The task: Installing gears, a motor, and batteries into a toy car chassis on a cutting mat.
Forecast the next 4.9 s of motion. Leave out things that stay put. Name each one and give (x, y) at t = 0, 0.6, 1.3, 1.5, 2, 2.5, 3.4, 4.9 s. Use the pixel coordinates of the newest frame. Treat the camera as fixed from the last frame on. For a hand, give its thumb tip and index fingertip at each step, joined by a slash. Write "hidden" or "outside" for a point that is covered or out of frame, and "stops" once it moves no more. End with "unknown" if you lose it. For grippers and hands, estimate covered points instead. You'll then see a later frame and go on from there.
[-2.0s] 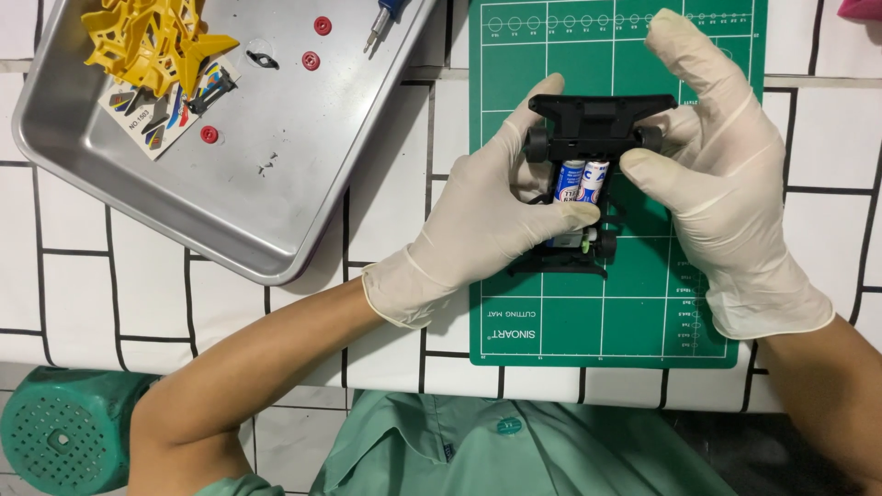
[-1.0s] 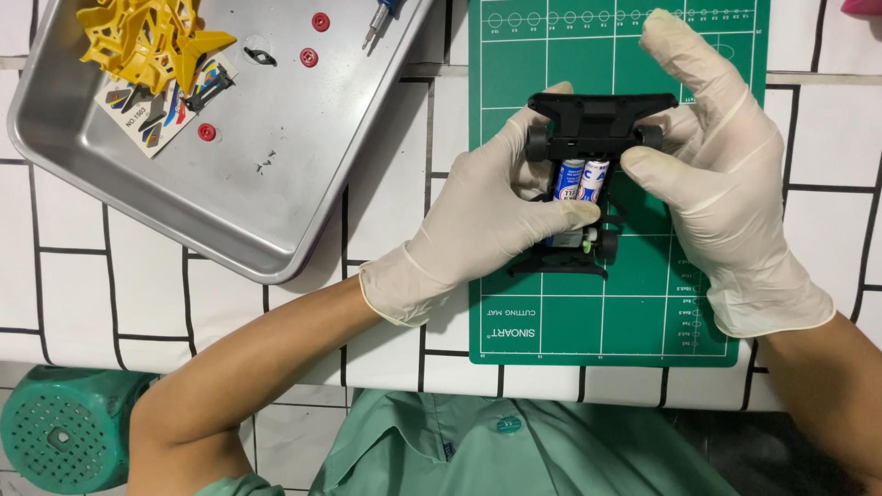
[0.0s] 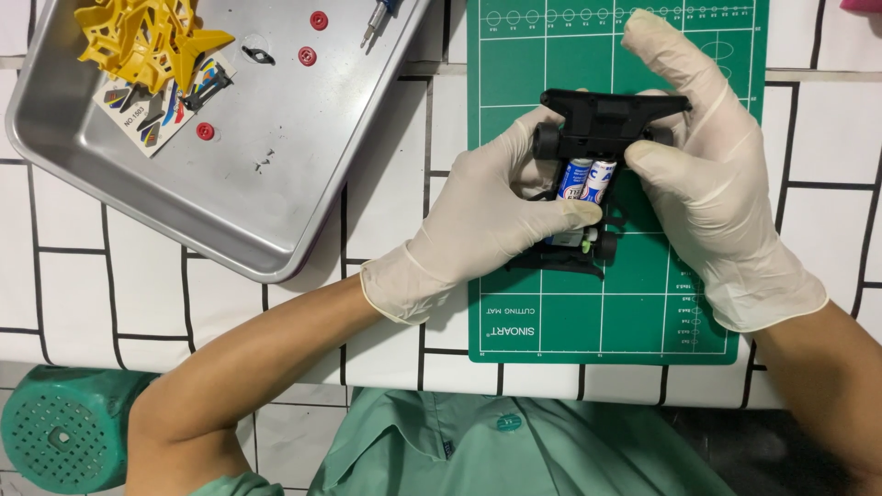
right hand: (628, 152)/(644, 28) (628, 145)/(639, 22) (618, 153)/(631, 47) (619, 156)/(632, 42) (619, 155)/(633, 41) (624, 152)/(634, 39) (635, 148)/(625, 34) (620, 151)/(625, 55)

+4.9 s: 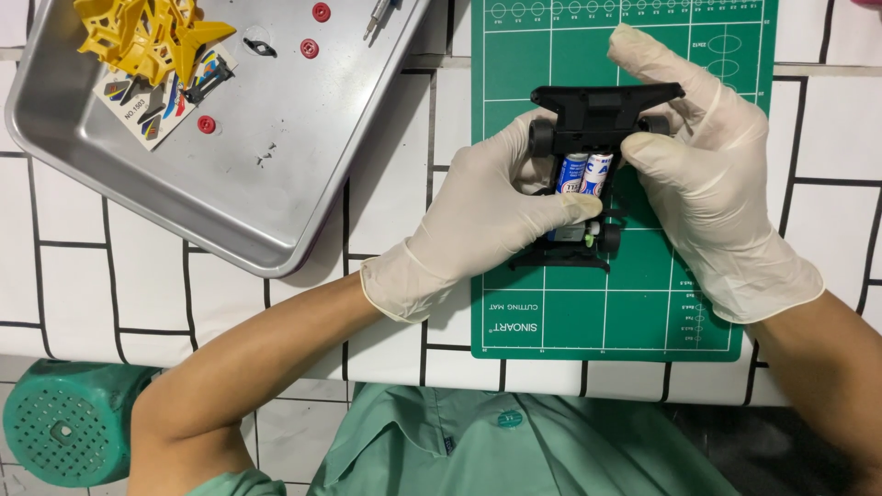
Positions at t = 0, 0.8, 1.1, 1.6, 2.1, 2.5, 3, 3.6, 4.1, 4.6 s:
blue and white AA battery: (593, 180) (593, 181) (593, 180) (598, 180) (603, 182) (603, 181) (593, 167) (586, 163) (592, 168) (593, 174)
left hand: (597, 207)/(585, 137) (594, 208)/(581, 134) (595, 208)/(582, 137) (599, 209)/(588, 129) (600, 213)/(591, 122) (600, 212)/(594, 123) (583, 163)/(583, 125) (573, 166)/(576, 114) (573, 165)/(573, 117) (580, 170)/(553, 75)
right hand: (628, 146)/(633, 48) (628, 146)/(631, 51) (629, 147)/(633, 49) (637, 142)/(634, 45) (644, 142)/(645, 21) (648, 138)/(651, 13) (649, 125)/(746, 17) (593, 159)/(634, 84) (603, 164)/(626, 90) (597, 147)/(615, 108)

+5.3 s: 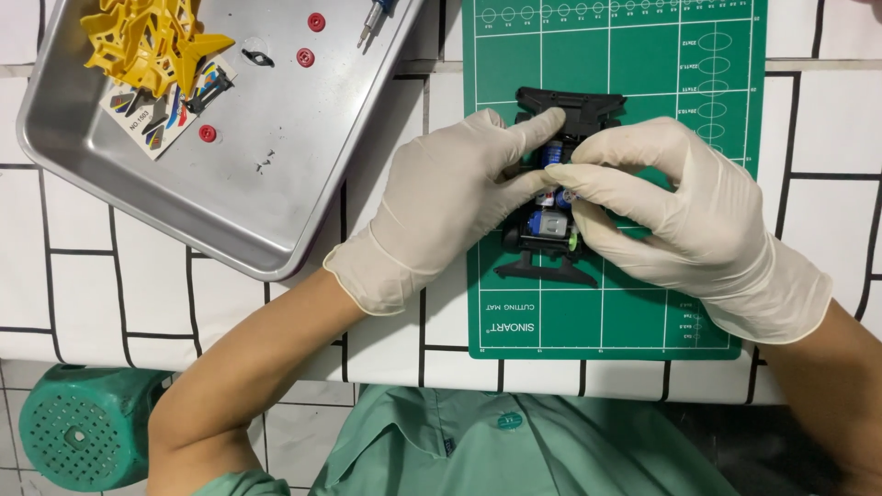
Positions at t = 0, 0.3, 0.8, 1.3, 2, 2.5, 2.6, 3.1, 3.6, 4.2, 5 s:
black toy car chassis: (557, 186) (558, 207) stops
blue and white AA battery: (550, 168) (544, 207) (552, 196) (559, 185) (561, 186) (554, 175) (546, 165) (364, 45) (319, 70) (343, 83) (339, 94)
blue and white AA battery: (565, 190) (569, 197) (577, 210) (578, 192) (582, 181) (578, 174) (573, 165) (399, 53) (337, 79) (363, 86) (361, 94)
left hand: (551, 178)/(555, 115) (547, 229)/(563, 152) (555, 200)/(524, 177) (517, 199)/(554, 172) (559, 215)/(582, 157) (573, 196)/(592, 131) (572, 191)/(588, 126) (405, 51)/outside (319, 68)/(339, 48) (348, 84)/(355, 75) (309, 62)/(328, 50)
right hand: (578, 168)/(557, 163) (567, 184)/(551, 182) (567, 187)/(557, 178) (557, 186)/(569, 156) (555, 178)/(582, 140) (577, 180)/(605, 142) (613, 159)/(633, 126) (643, 105)/(645, 106) (645, 105)/(642, 101) (638, 110)/(633, 106) (635, 111)/(631, 106)

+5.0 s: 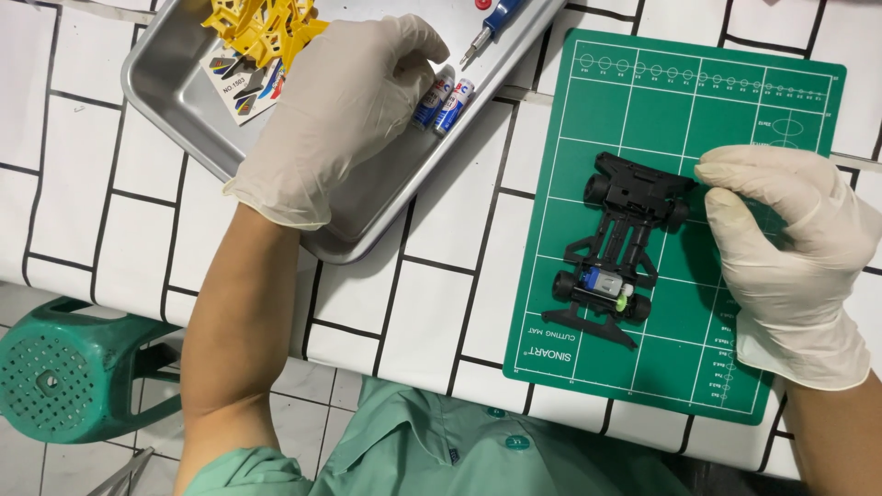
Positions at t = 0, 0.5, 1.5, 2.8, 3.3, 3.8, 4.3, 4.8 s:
small red roller: hidden hidden (408, 63) hidden (611, 147) (604, 154) stops
left hand: (421, 68)/(437, 61) (402, 59)/(436, 49) (386, 74)/(421, 37) (502, 83)/(530, 79) (597, 162)/(636, 118) (600, 165)/(625, 125) (595, 170)/(622, 130) (595, 169)/(620, 133)
right hand: (717, 174)/(715, 169) (718, 174)/(716, 167) (718, 175)/(720, 165) (715, 179)/(710, 172) (722, 167)/(720, 143) (702, 170)/(697, 158) stops

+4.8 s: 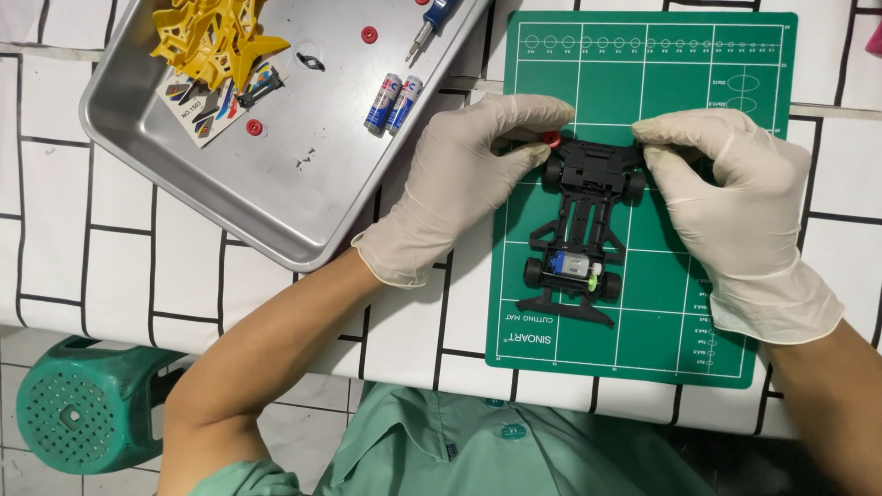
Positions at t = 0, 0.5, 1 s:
left hand: (548, 151)/(565, 113) (550, 153)/(564, 121) (522, 152)/(569, 114)

